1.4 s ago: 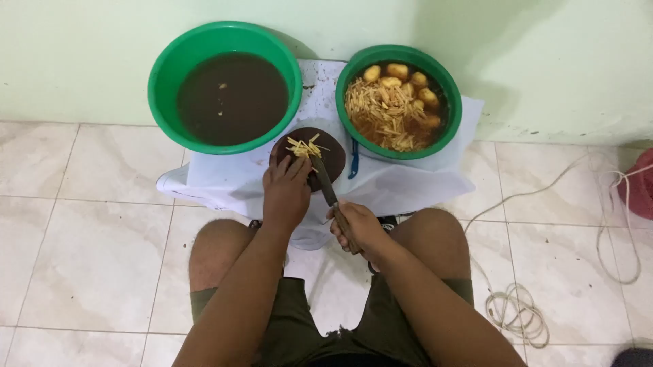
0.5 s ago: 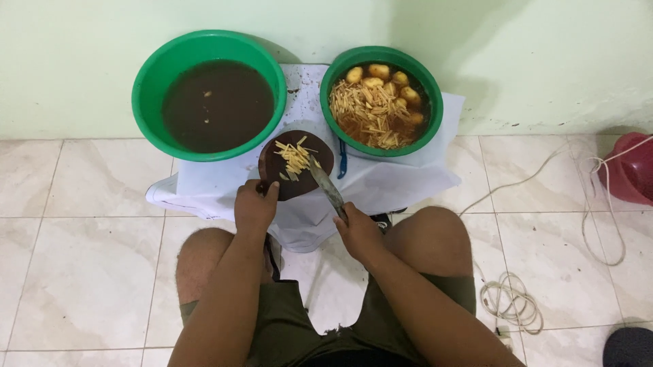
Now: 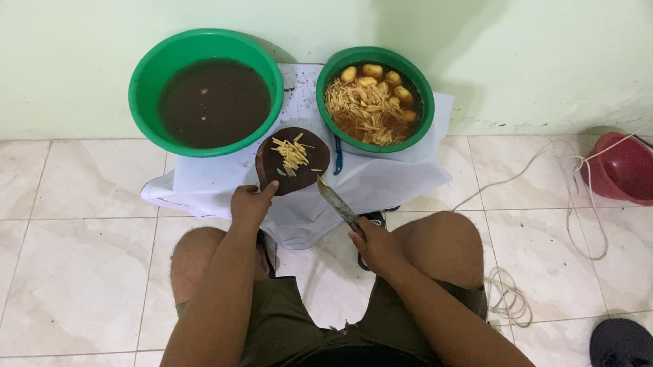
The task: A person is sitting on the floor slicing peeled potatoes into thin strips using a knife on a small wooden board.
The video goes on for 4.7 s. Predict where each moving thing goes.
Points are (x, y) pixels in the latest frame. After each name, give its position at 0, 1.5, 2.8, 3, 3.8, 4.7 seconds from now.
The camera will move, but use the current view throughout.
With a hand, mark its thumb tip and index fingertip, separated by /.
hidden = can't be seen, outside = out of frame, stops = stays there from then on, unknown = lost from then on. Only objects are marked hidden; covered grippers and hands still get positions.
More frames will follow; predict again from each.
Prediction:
knife with wooden handle: (345, 212) (385, 221) (420, 144) (394, 160) (398, 182) (396, 175)
round wooden cutting board: (293, 161) (300, 183) (352, 136) (351, 139) (343, 135) (319, 147)
bunch of thin potato strips: (292, 153) (301, 175) hidden hidden hidden hidden
left hand: (272, 184)/(254, 191) (284, 199)/(277, 202) (344, 150)/(334, 154) (343, 152)/(333, 157) (338, 150)/(328, 155) (316, 167)/(306, 167)
right hand: (352, 230)/(357, 228) (402, 235)/(386, 238) (421, 145)/(419, 140) (408, 172)/(407, 164) (404, 191)/(399, 181) (398, 182)/(399, 172)

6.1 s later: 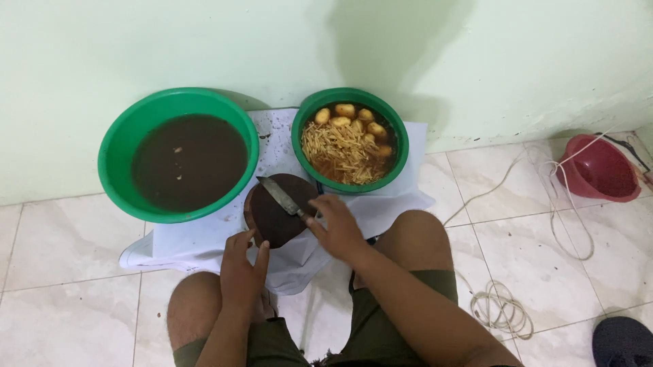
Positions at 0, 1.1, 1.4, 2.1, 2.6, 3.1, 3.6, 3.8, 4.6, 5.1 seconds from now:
left hand: (266, 246)/(254, 232) (276, 239)/(275, 232) (281, 240)/(281, 232) (286, 239)/(285, 232) (285, 239)/(286, 231) (284, 240)/(284, 234) (284, 241)/(285, 234) (284, 242)/(285, 234) (284, 244)/(284, 236) (282, 245)/(282, 238)
right hand: (310, 222)/(312, 203) (335, 186)/(347, 158) (331, 185)/(344, 153) (317, 161)/(336, 143) (313, 175)/(307, 150) (342, 152)/(340, 146) (307, 165)/(306, 146) (315, 171)/(301, 157) (331, 175)/(325, 153) (346, 178)/(346, 161)

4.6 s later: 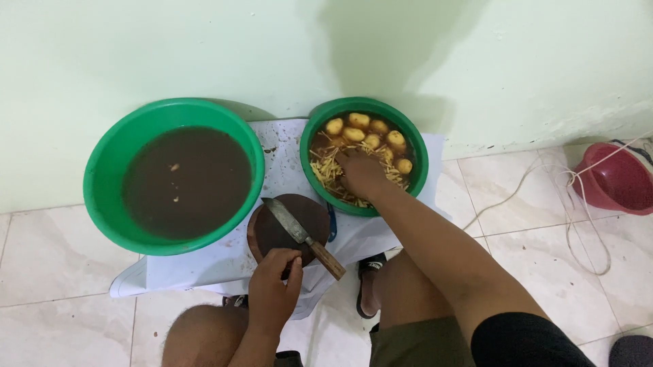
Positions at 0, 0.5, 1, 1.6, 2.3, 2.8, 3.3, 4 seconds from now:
right hand: (346, 180)/(339, 155) (363, 185)/(363, 165) (350, 193)/(363, 156) (358, 196)/(353, 163) (353, 187)/(353, 152) (372, 195)/(362, 158) (352, 188)/(355, 159) (352, 190)/(360, 156)

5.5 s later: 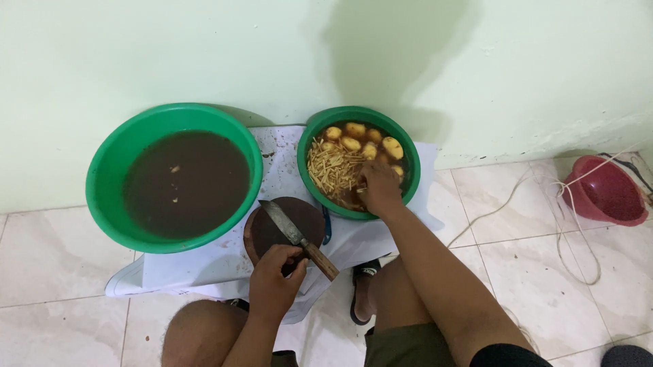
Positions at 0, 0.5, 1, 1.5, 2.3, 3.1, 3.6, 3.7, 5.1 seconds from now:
knife with wooden handle: (296, 238) (296, 238) (296, 238) (296, 238) (296, 238) (296, 238) (296, 240) (296, 237) (346, 261)
peeled potato: (397, 172) (397, 172) (397, 172) (402, 166) (390, 143) (338, 190) (271, 240) (262, 238) (293, 232)
left hand: (303, 266)/(298, 253) (303, 264)/(298, 253) (300, 264)/(296, 255) (295, 257)/(289, 246) (292, 258)/(287, 248) (290, 252)/(284, 244) (268, 241)/(264, 230) (270, 243)/(250, 229) (300, 240)/(283, 217)
right hand: (366, 194)/(363, 185) (366, 190)/(359, 191) (363, 189)/(364, 172) (398, 168)/(403, 173) (381, 160)/(401, 128) (333, 201)/(347, 171) (285, 248)/(279, 218) (295, 245)/(296, 222) (353, 265)/(345, 283)

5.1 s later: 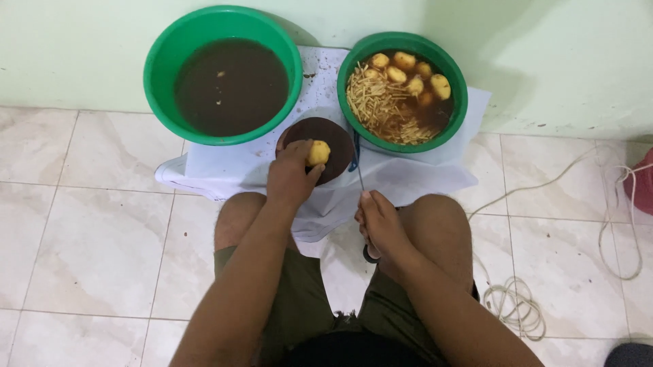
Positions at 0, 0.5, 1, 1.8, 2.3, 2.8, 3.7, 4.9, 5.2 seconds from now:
knife with wooden handle: (362, 190) (341, 185) (338, 187) (333, 186) (334, 187) (332, 185) (334, 184) (344, 167) (356, 164)
cut potato half: hidden hidden hidden hidden hidden hidden (331, 165) (334, 140) (343, 139)
left hand: (322, 166)/(310, 141) (317, 157)/(299, 130) (319, 157)/(313, 139) (317, 157)/(311, 137) (316, 158)/(310, 144) (317, 159)/(311, 145) (317, 157)/(307, 142) (340, 148)/(339, 128) (351, 148)/(353, 130)
right hand: (368, 192)/(357, 207) (346, 182)/(340, 207) (345, 186)/(337, 211) (343, 190)/(336, 215) (343, 193)/(336, 215) (340, 187)/(335, 213) (341, 186)/(338, 213) (347, 164)/(352, 185) (358, 162)/(362, 183)

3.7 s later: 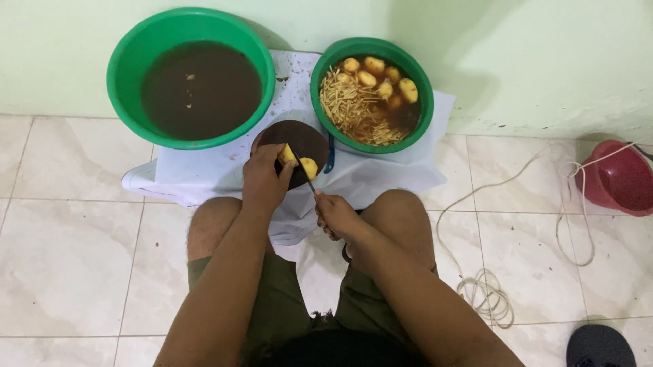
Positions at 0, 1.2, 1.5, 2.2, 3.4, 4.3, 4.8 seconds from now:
knife with wooden handle: (312, 188) (321, 170) (332, 167) (335, 162) (328, 162) (334, 168) (324, 171)
cut potato half: (308, 168) (309, 143) (318, 142) (303, 103) (357, 96) stops
left hand: (293, 161)/(283, 146) (317, 151)/(315, 131) (327, 150)/(328, 132) (292, 89)/(299, 98) (305, 164)/(291, 142) (300, 160)/(293, 137) (294, 162)/(285, 138)
right hand: (319, 189)/(317, 216) (324, 167)/(330, 187) (334, 164)/(340, 185) (340, 165)/(343, 189) (335, 170)/(329, 186) (339, 174)/(327, 184) (332, 179)/(322, 193)

